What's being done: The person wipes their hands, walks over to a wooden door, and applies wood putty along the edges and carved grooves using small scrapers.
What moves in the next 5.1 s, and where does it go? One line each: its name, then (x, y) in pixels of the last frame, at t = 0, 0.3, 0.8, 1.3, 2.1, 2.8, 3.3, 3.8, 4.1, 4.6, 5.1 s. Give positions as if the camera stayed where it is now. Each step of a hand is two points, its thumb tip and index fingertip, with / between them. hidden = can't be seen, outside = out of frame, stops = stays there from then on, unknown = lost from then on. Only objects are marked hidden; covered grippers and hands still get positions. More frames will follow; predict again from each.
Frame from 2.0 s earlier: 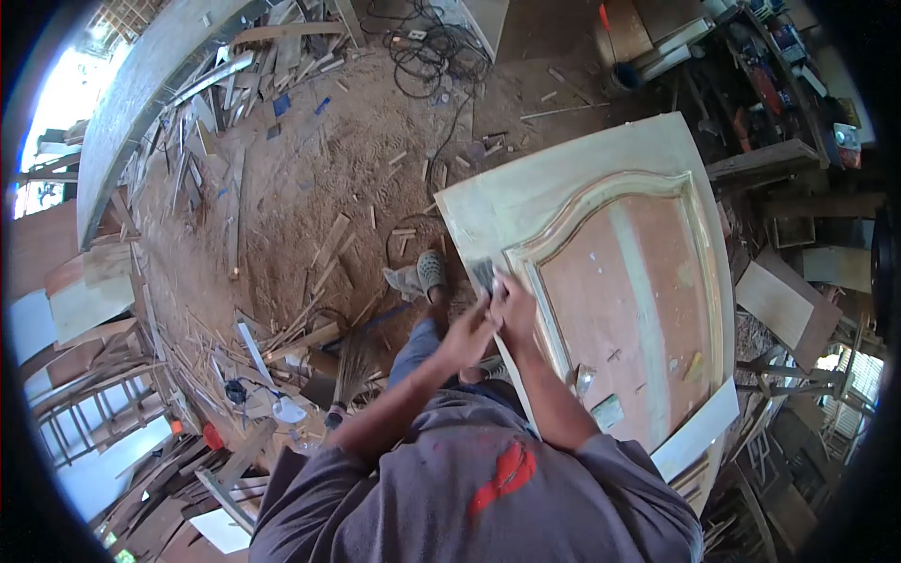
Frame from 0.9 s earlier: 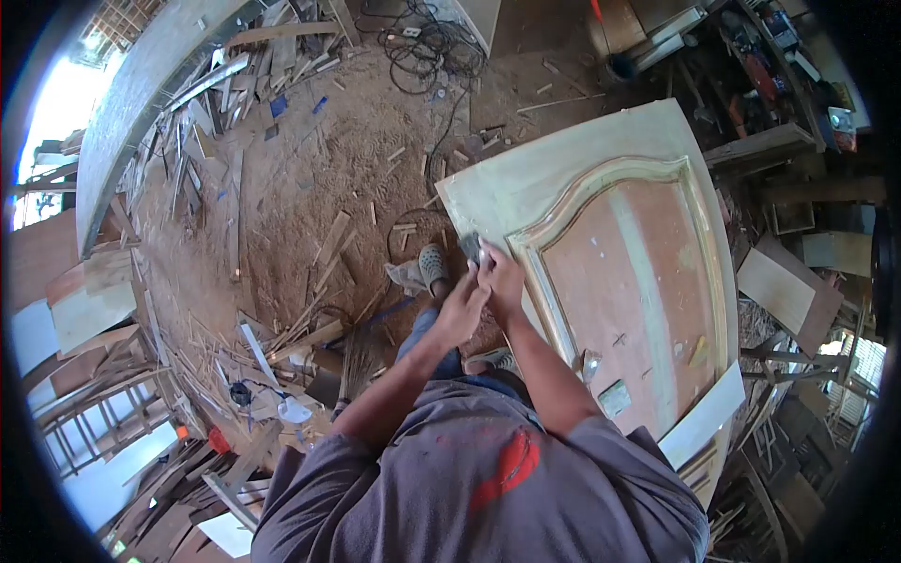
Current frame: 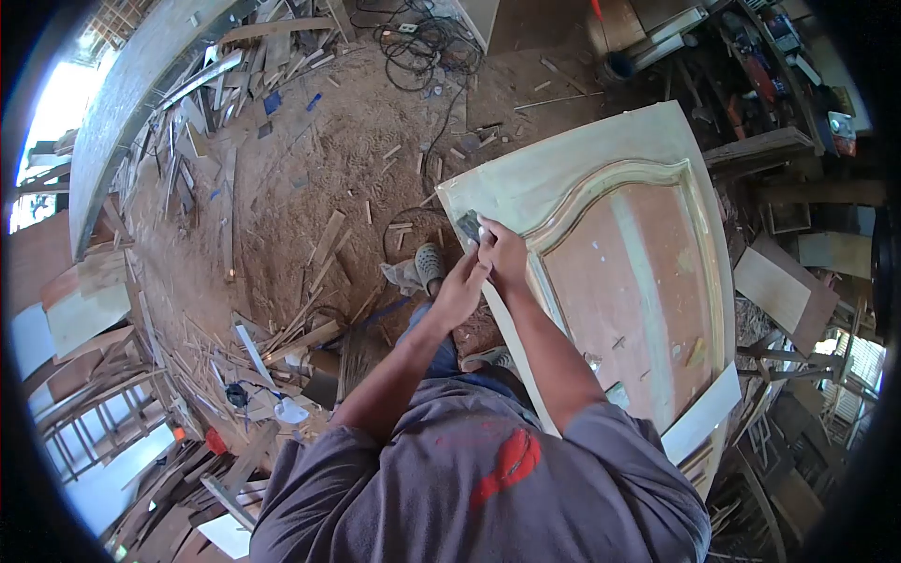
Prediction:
dark flat metal scraper blade: (472, 228) (464, 222) (470, 235) (464, 215) (526, 176) (519, 266) (476, 211) (528, 213) (508, 224) (489, 184) (556, 171)
left hand: (488, 262)/(481, 245) (482, 255)/(473, 234) (480, 267)/(480, 247) (481, 251)/(476, 234) (497, 272)/(502, 232) (455, 180)/(436, 150) (448, 217)/(435, 204) (499, 248)/(510, 218) (452, 175)/(429, 157) (448, 177)/(431, 156) (464, 178)/(451, 149)
right hand: (485, 230)/(484, 217) (480, 222)/(476, 211) (481, 234)/(480, 220) (480, 224)/(480, 208) (533, 180)/(533, 172) (513, 281)/(528, 250) (473, 225)/(484, 202) (525, 224)/(536, 207) (504, 237)/(513, 213) (487, 199)/(497, 181) (553, 175)/(549, 170)

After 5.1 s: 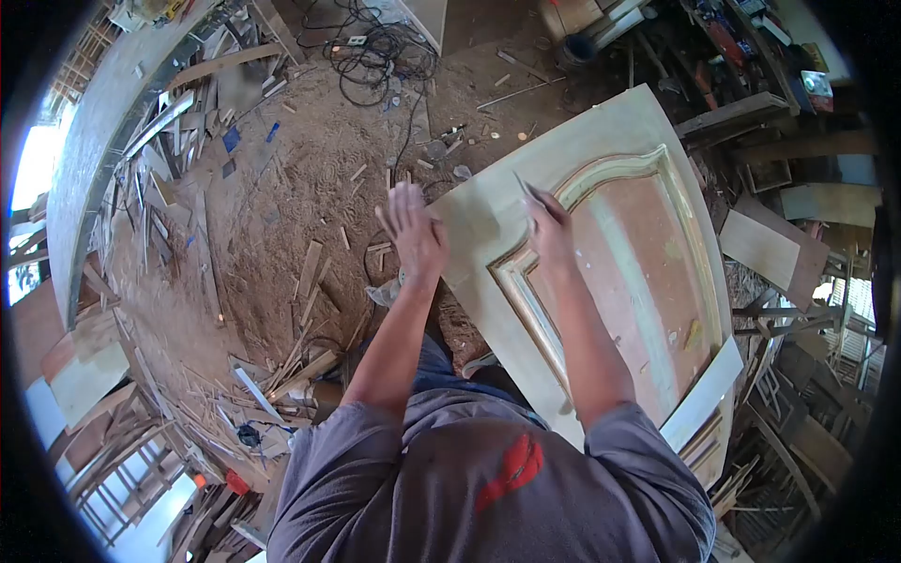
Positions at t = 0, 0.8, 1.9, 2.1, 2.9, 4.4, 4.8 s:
dark flat metal scraper blade: (529, 193) (550, 353) (492, 276) (494, 286) (473, 233) (505, 331) (484, 303)
left hand: (433, 214)/(415, 185) (441, 217)/(414, 192) (476, 315)/(434, 281) (476, 314)/(435, 281) (477, 318)/(435, 282) (398, 190)/(378, 165) (414, 294)/(397, 273)
right hand: (527, 199)/(522, 192) (545, 371)/(556, 345) (489, 290)/(496, 264) (493, 296)/(500, 271) (473, 247)/(481, 224) (501, 345)/(509, 320) (482, 313)/(490, 288)

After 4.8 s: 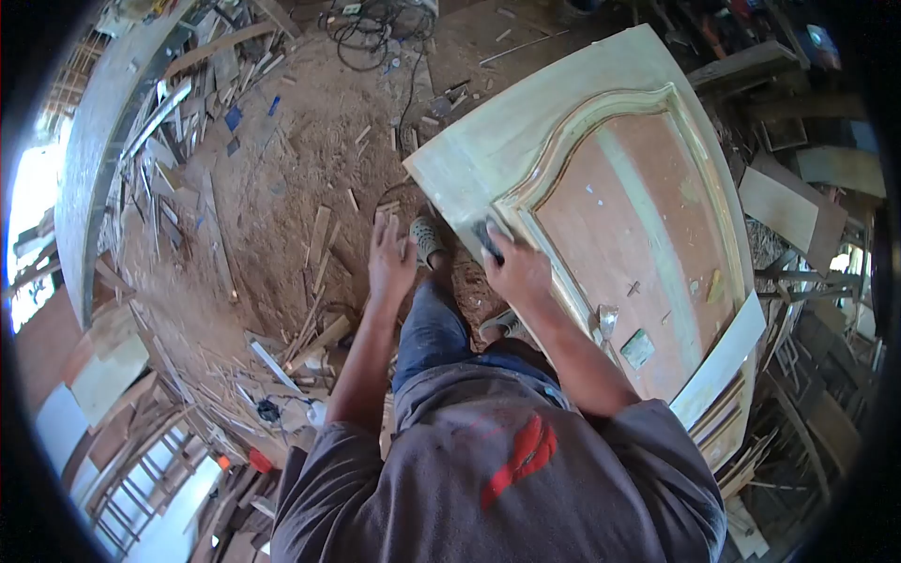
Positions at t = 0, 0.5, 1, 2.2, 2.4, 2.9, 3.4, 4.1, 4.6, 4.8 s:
dark flat metal scraper blade: (487, 239) (472, 233) (462, 234) (464, 236) (468, 244) (442, 200) (444, 207) (469, 129) (605, 323) (604, 325)
left hand: (414, 236)/(395, 215) (461, 277)/(449, 259) (461, 268)/(459, 260) (463, 237)/(471, 257) (467, 246)/(476, 264) (440, 204)/(450, 222) (436, 209)/(448, 216) (408, 157)/(416, 162) (448, 194)/(452, 153) (407, 96)/(369, 69)
right hand: (486, 250)/(493, 224) (473, 246)/(477, 216) (465, 250)/(468, 225) (472, 255)/(470, 231) (474, 262)/(471, 237) (452, 223)/(450, 198) (451, 221)/(449, 202) (461, 140)/(459, 134) (619, 319)/(603, 310) (615, 325)/(599, 318)

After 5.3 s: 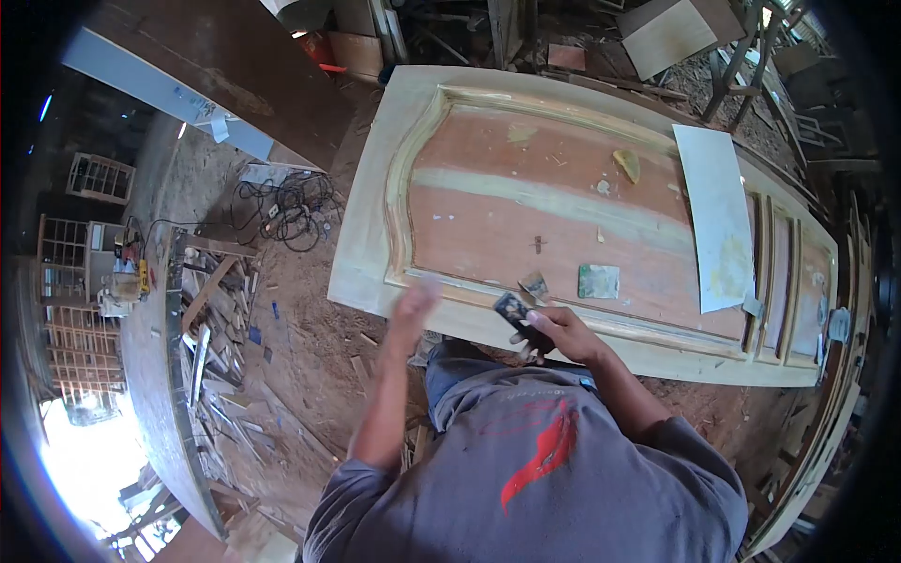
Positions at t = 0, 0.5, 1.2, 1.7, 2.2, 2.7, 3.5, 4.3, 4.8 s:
dark flat metal scraper blade: (522, 322) (583, 292) (502, 207) (499, 175) (498, 176) (494, 172) (369, 212) (353, 155) (354, 136)
left hand: (432, 294)/(433, 282) (441, 338)/(442, 343) (364, 160)/(355, 151) (426, 117)/(421, 96) (397, 133)/(389, 114) (390, 175)/(383, 152) (330, 220)/(324, 201) (261, 209)/(262, 206) (251, 222)/(252, 221)
right hand: (533, 313)/(519, 328) (590, 286)/(584, 299) (494, 215)/(502, 204) (493, 185)/(509, 170) (491, 182)/(507, 170) (489, 181)/(504, 167) (366, 226)/(373, 205) (344, 160)/(358, 152) (345, 141)/(360, 136)

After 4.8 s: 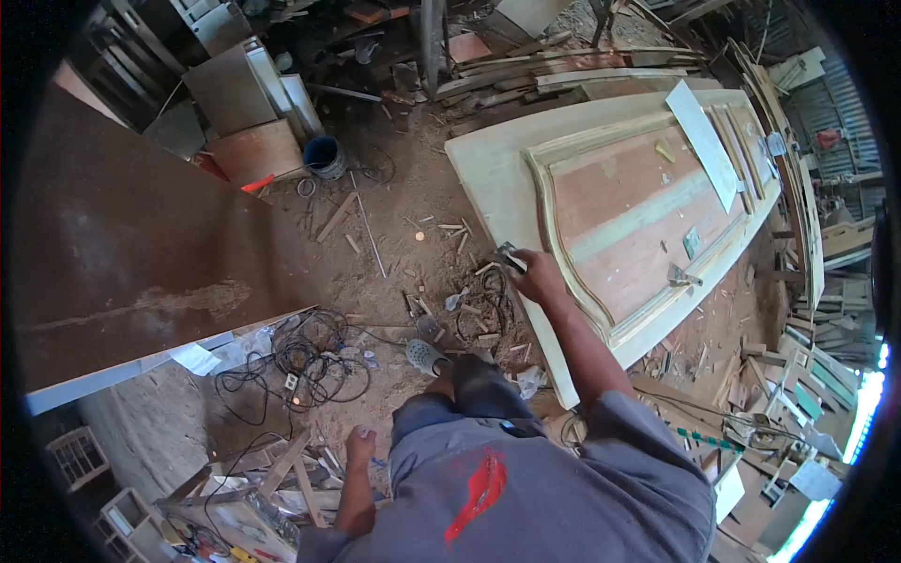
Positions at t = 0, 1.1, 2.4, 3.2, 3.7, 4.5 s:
dark flat metal scraper blade: (512, 259) (480, 177) (508, 171) (523, 218) (503, 271) (557, 328)
left hand: (374, 430)/(366, 427) (436, 210)/(426, 204) (340, 153)/(336, 150) (461, 192)/(495, 197) (448, 104)/(439, 95) (439, 160)/(448, 155)
right hand: (510, 271)/(516, 254) (476, 188)/(479, 173) (498, 172)/(513, 170) (509, 215)/(531, 220) (492, 266)/(512, 272) (548, 322)/(560, 328)

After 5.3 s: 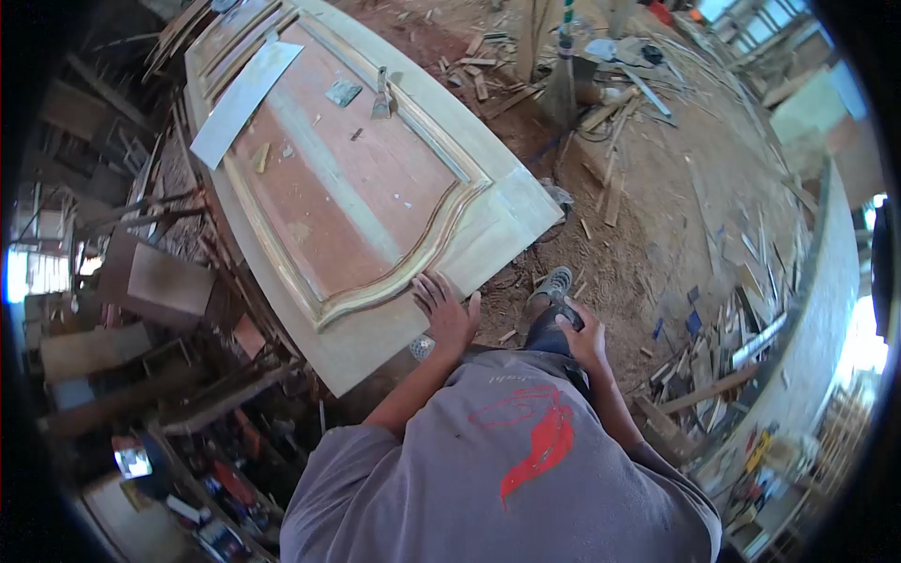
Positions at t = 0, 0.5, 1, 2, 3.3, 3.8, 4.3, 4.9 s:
dark flat metal scraper blade: (566, 311) (631, 253) (660, 190) (519, 27) (364, 44) (364, 44) (364, 44) hidden
wide green-handled putty scraper: (342, 93) (342, 93) (342, 93) (342, 93) (339, 64) (295, 26) (298, 11) (332, 51)
small pale putty scraper: (272, 37) (272, 37) (272, 37) (272, 37) (272, 37) (269, 25) (281, 12) (355, 51)
left hand: (477, 295)/(433, 273) (562, 204)/(525, 182) (614, 181)/(593, 150) (560, 134)/(554, 142) (329, 53)/(329, 57) (287, 11)/(283, 22) outside/(282, 7) (324, 28)/(312, 43)
right hand: (562, 319)/(570, 301) (636, 257)/(635, 243) (663, 191)/(660, 178) (531, 18)/(513, 9) (283, 24)/(274, 26) (268, 20)/(266, 18) outside/(272, 1) (354, 33)/(346, 43)

